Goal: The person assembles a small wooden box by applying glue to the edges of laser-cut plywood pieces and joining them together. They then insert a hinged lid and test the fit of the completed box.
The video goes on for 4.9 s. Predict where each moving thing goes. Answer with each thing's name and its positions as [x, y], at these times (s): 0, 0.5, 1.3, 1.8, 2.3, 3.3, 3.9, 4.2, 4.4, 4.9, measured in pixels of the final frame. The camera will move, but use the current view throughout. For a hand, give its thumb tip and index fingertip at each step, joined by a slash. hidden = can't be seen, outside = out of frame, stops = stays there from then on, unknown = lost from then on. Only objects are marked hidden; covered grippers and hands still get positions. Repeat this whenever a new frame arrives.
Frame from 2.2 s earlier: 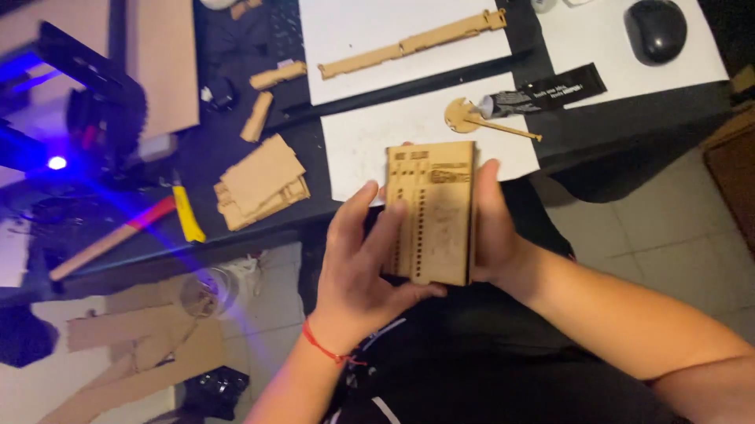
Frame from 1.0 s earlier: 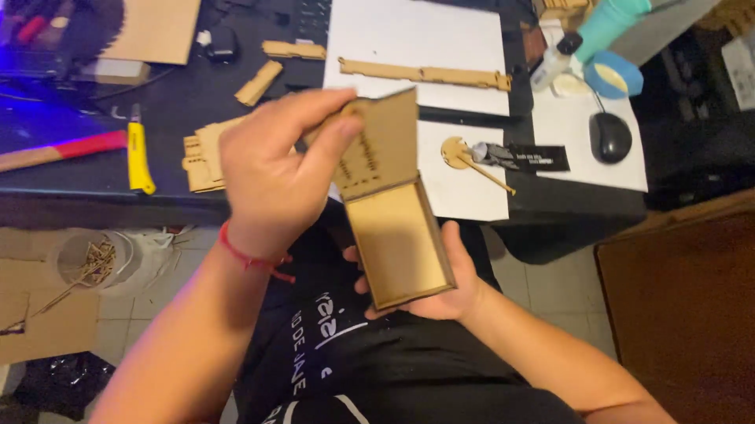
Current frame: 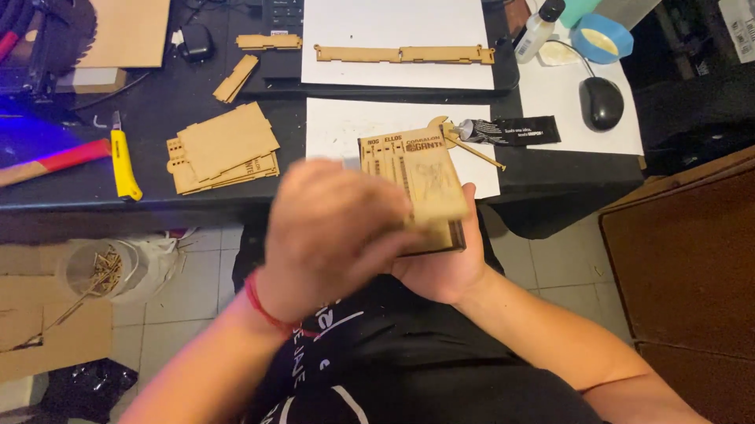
wooden box with engraved hinged lid: [415, 188] [397, 197] [383, 188] [371, 191] [380, 198] [374, 208] [390, 218] [364, 178] [353, 183] [334, 204]
left hand: [414, 221]/[401, 214] [325, 33]/[313, 79] [320, 171]/[351, 163] [277, 178]/[299, 187] [301, 206]/[296, 200] [274, 212]/[286, 164] [308, 217]/[271, 156] [349, 220]/[272, 145] [384, 258]/[264, 154] [315, 222]/[256, 149]
right hand: [470, 185]/[383, 182] [480, 217]/[364, 218] [449, 188]/[365, 205] [473, 241]/[449, 187] [485, 195]/[436, 174] [517, 206]/[468, 148] [540, 191]/[487, 145] [474, 164]/[453, 137] [453, 166]/[439, 143] [490, 220]/[411, 123]

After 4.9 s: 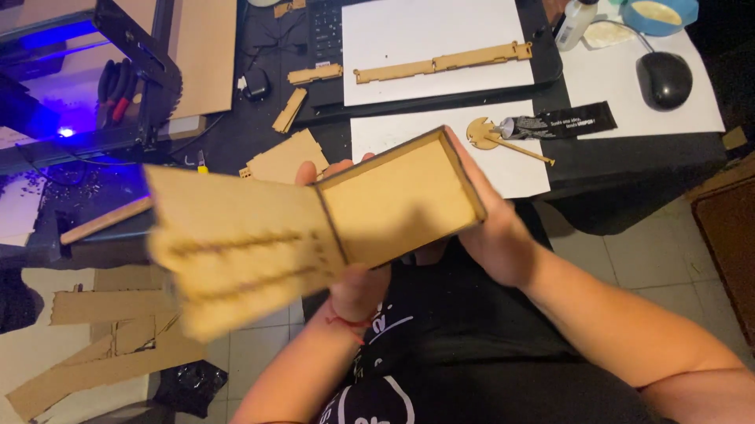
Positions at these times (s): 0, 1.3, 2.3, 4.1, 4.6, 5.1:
wooden box with engraved hinged lid: [372, 210] [352, 205] [409, 220] outside outside outside
left hand: [355, 227]/[305, 168] [298, 229]/[333, 153] [394, 312]/[340, 179] unknown
right hand: [510, 213]/[441, 129] [453, 152]/[414, 150] [505, 178]/[469, 175] outside outside outside

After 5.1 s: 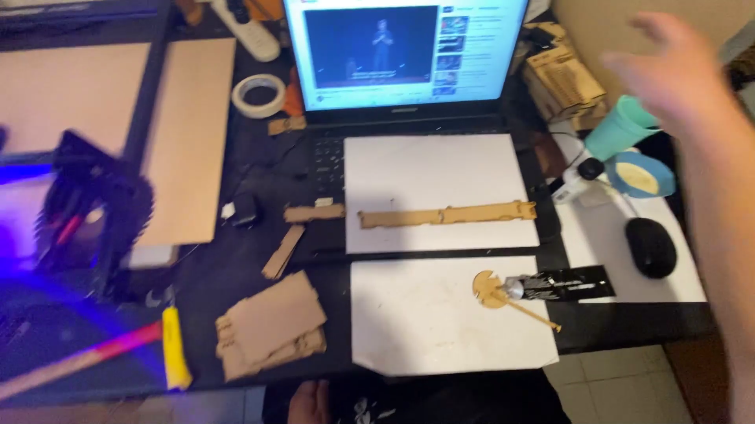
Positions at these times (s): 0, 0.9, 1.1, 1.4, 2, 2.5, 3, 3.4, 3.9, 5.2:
plain rectangular plywood panel: [277, 317] [277, 317] [277, 317] [277, 317] [277, 317] [277, 317] [283, 321] [306, 341] [434, 335] [447, 345]
short plywood side strip: [283, 251] [283, 251] [283, 251] [283, 251] [283, 251] [283, 251] [283, 251] [283, 251] [283, 251] [282, 280]
left hand: [322, 383]/[324, 392] [338, 418]/outside [331, 416]/outside [325, 382]/[320, 398] outside [257, 409]/outside [268, 381]/[251, 301] [294, 399]/[265, 315] [404, 364]/[418, 300] [279, 293]/[273, 287]
right hand: [607, 57]/[636, 22] [544, 401]/[537, 404] [526, 383]/[518, 381] [537, 372]/[535, 371] [529, 395]/[522, 394] [544, 389]/[536, 376] [535, 384]/[531, 375] [543, 379]/[537, 376] [546, 385]/[540, 374] [556, 380]/[548, 376]

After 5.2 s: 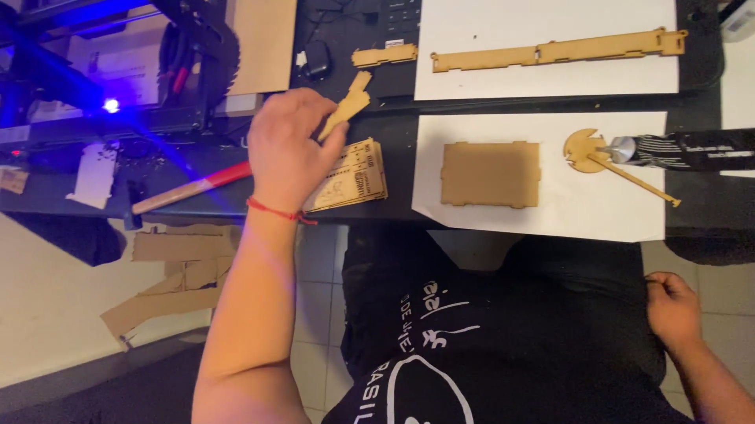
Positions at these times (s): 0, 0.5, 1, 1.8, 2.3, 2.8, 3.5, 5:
short plywood side strip: [344, 112] [406, 161] [574, 126] [585, 130] [580, 129] stops
thin wooden glue applicator stick: [636, 180] [636, 180] [625, 176] [618, 165] [609, 164] [619, 182] stops
left hand: [340, 121]/[334, 113] [397, 165]/[421, 148] [565, 149]/[564, 148] [572, 141]/[566, 146] [573, 139]/[564, 142] [572, 140]/[562, 148] [570, 139]/[566, 148] [566, 142]/[556, 150]
right hand: [655, 285]/[645, 282] [674, 271]/[667, 267] [639, 190]/[638, 186] [630, 177]/[630, 177] [634, 184]/[619, 163] [660, 158]/[658, 131] [672, 179]/[653, 141] [620, 194]/[621, 183]

